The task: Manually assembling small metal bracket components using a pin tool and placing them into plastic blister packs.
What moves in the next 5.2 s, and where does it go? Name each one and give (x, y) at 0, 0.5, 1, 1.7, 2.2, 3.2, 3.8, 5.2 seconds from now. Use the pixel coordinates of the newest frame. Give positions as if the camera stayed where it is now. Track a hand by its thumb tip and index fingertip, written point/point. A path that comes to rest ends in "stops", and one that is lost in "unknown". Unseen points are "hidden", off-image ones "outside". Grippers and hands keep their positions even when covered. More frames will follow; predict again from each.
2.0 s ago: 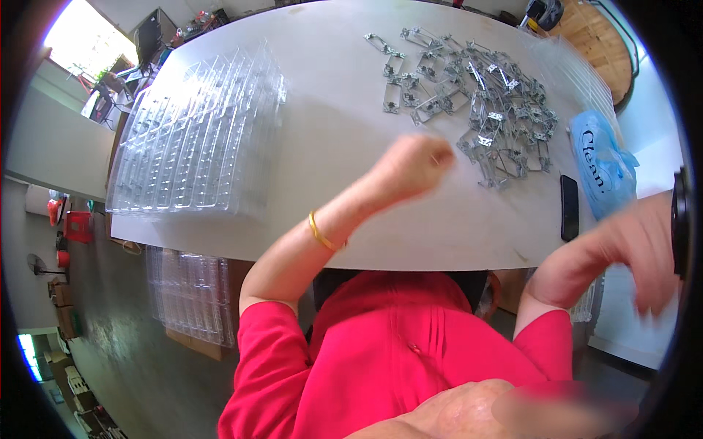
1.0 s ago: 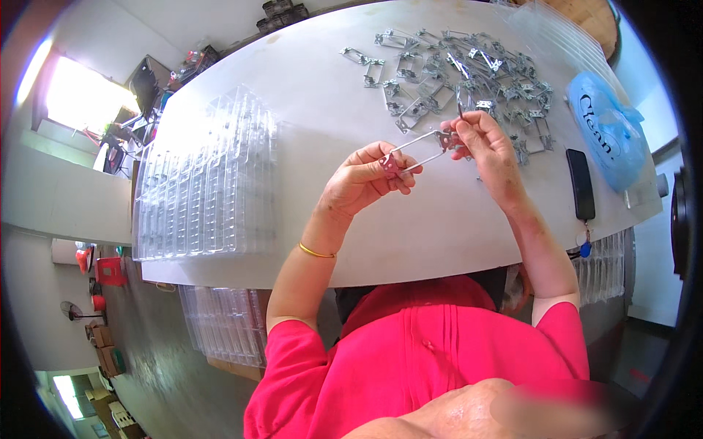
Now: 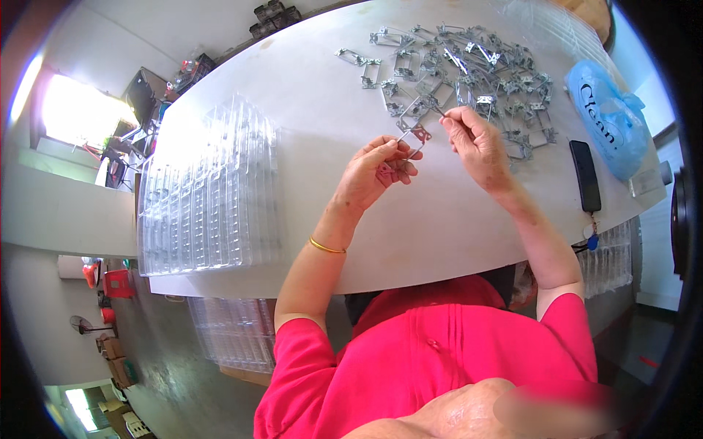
thin metal pin tool: (440, 112) (428, 136) (423, 138) (443, 123) (431, 155) hidden (418, 141) (421, 158)
rectangular metal bracket: (404, 153) (403, 154) (410, 164) (402, 168) (406, 165) (430, 179) (394, 158) (388, 155)
left hand: (394, 142)/(407, 148) (395, 149)/(404, 152) (405, 163)/(415, 165) (394, 159)/(403, 167) (393, 161)/(401, 167) (417, 186)/(428, 191) (384, 156)/(396, 161) (379, 151)/(397, 139)
right hand: (446, 123)/(447, 124) (438, 143)/(442, 146) (428, 141)/(424, 143) (444, 125)/(442, 139) (436, 161)/(432, 167) (453, 138)/(456, 149) (425, 147)/(426, 143) (434, 151)/(435, 149)

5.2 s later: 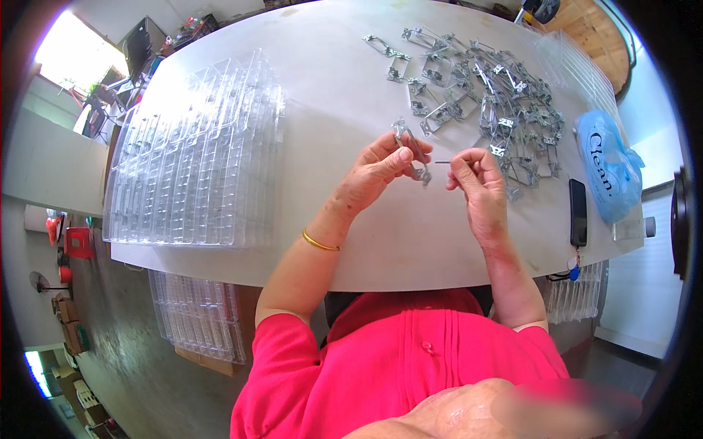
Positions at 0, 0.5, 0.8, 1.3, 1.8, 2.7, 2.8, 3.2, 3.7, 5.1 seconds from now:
thin metal pin tool: (443, 162) (435, 147) (438, 153) (441, 156) (438, 164) (447, 152) (447, 152) (439, 156) (443, 181) (438, 162)
rectangular metal bracket: (412, 153) (425, 179) (424, 176) (419, 172) (428, 192) (423, 180) (423, 179) (426, 184) (429, 200) (424, 189)
left hand: (407, 146)/(423, 138) (421, 173)/(440, 167) (420, 173)/(438, 162) (423, 173)/(432, 162) (435, 197)/(438, 181) (419, 173)/(439, 170) (420, 174)/(440, 171) (428, 187)/(441, 175) (433, 210)/(436, 194) (431, 190)/(436, 176)
right hand: (458, 159)/(458, 158) (449, 157)/(451, 150) (449, 162)/(451, 159) (453, 163)/(455, 162) (443, 172)/(442, 173) (462, 157)/(467, 155) (461, 157)/(466, 155) (453, 163)/(454, 166) (453, 172)/(447, 180) (449, 175)/(452, 170)

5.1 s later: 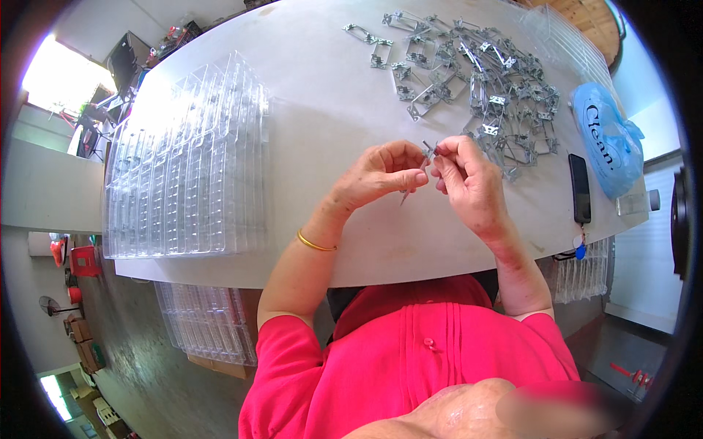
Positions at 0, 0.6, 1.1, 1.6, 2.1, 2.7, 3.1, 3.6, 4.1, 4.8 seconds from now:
thin metal pin tool: (429, 148) (444, 147) (462, 137) (465, 148) (483, 191) (481, 185) stops
rectangular metal bracket: (417, 177) (427, 168) (433, 161) (426, 162) (427, 159) (418, 181) (328, 181) (135, 206) (138, 196) (141, 193)
left hand: (424, 178)/(429, 163) (433, 185)/(427, 164) (402, 146)/(403, 142) (410, 169)/(411, 162) (412, 168)/(415, 161) (404, 189)/(407, 189) (304, 219)/(307, 213) (132, 229)/(133, 226) (136, 220)/(137, 218) (147, 219)/(148, 217)
right hand: (441, 160)/(445, 155) (449, 158)/(453, 155) (462, 147)/(463, 151) (467, 157)/(470, 157) (488, 197)/(491, 197) (486, 191)/(491, 194) (485, 187)/(490, 194) stops

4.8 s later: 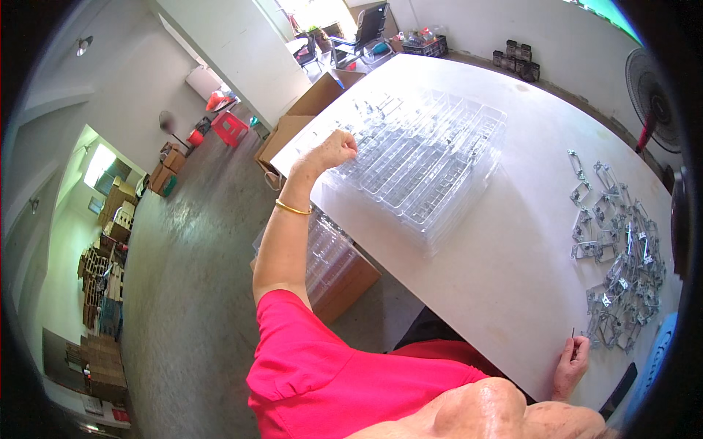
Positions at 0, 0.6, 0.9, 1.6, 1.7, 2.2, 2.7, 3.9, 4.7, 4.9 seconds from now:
thin metal pin tool: (573, 334) (571, 334) (566, 350) (556, 373) (557, 373) (555, 375) (556, 374) (590, 329) (590, 287) (591, 290)
rectangular metal bracket: (576, 165) (576, 165) (576, 165) (576, 165) (576, 165) (576, 165) (566, 170) (579, 269) (562, 297) (563, 299)
rectangular metal bracket: (580, 193) (580, 193) (580, 193) (576, 198) (572, 207) stops
left hand: (355, 155)/(355, 153) (431, 138)/(428, 134) (572, 190)/(569, 190) (578, 202)/(575, 189) (579, 202)/(574, 193) (592, 185)/(602, 184) (557, 168)/(563, 164) (575, 281)/(574, 271) (571, 277)/(567, 288) (570, 282)/(565, 295)
right hand: (573, 340)/(573, 346) (571, 341)/(570, 343) (566, 357)/(566, 360) (554, 377)/(556, 378) (554, 378)/(558, 379) (552, 378)/(555, 378) (552, 378)/(556, 378) (586, 337)/(584, 338) (587, 297)/(588, 296) (586, 298)/(588, 300)

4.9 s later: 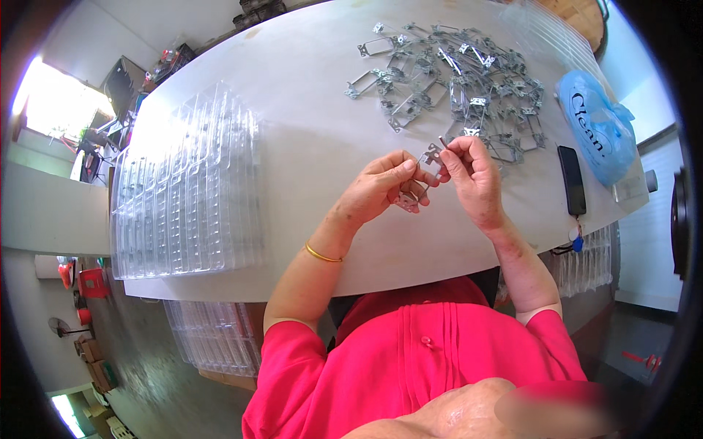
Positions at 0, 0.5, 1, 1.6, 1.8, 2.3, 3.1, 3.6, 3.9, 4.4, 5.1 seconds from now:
thin metal pin tool: (444, 143) (438, 153) (436, 154) (442, 162) (464, 144) (443, 155) (442, 169) (444, 167) (454, 161) (436, 173) (440, 168)
rectangular metal bracket: (420, 179) (410, 174) (414, 181) (426, 197) (420, 186) (415, 177) (424, 192) (429, 202) (419, 188) (421, 190) (413, 166)
left hand: (412, 158)/(420, 172) (411, 162)/(413, 171) (424, 181)/(421, 176) (427, 203)/(425, 190) (426, 189)/(425, 184) (412, 168)/(415, 170) (429, 198)/(425, 184) (432, 213)/(430, 196) (423, 186)/(423, 177) (423, 187)/(424, 171) (410, 176)/(413, 142)
right hand: (446, 154)/(450, 153) (448, 161)/(450, 162) (442, 169)/(439, 162) (444, 168)/(450, 172) (459, 149)/(460, 153) (457, 158)/(462, 158) (457, 158)/(446, 175) (445, 170)/(449, 175) (466, 156)/(470, 157) (446, 173)/(455, 181) (452, 169)/(451, 178)

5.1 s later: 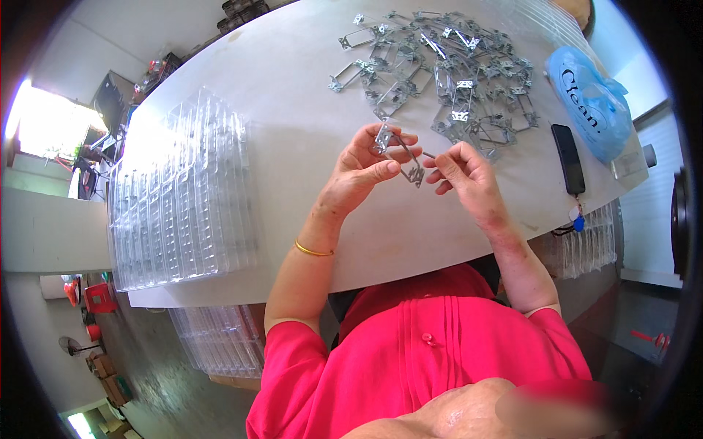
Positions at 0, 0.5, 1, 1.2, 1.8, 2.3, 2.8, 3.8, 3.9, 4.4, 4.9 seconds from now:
thin metal pin tool: (429, 155) (432, 144) (438, 146) (439, 139) (437, 140) (435, 138) (432, 142) (442, 144) (440, 142) (440, 139) (443, 145)
rectangular metal bracket: (400, 155) (410, 153) (414, 163) (408, 160) (411, 157) (412, 157) (417, 169) (409, 160) stops
left hand: (398, 165)/(399, 130) (405, 166)/(402, 132) (396, 151)/(405, 164) (391, 152)/(396, 166) (398, 158)/(401, 169) (403, 163)/(406, 172) (415, 179)/(412, 187) (397, 161)/(397, 172) (398, 161)/(397, 171) (399, 163)/(400, 176) (402, 172)/(402, 180)
right hand: (442, 155)/(442, 164) (441, 151)/(448, 157) (442, 156)/(450, 155) (446, 150)/(452, 150) (447, 145)/(449, 148) (446, 144)/(445, 141) (436, 150)/(430, 150) (459, 142)/(465, 141) (456, 143)/(462, 143) (454, 143)/(458, 156) (460, 136)/(457, 170)

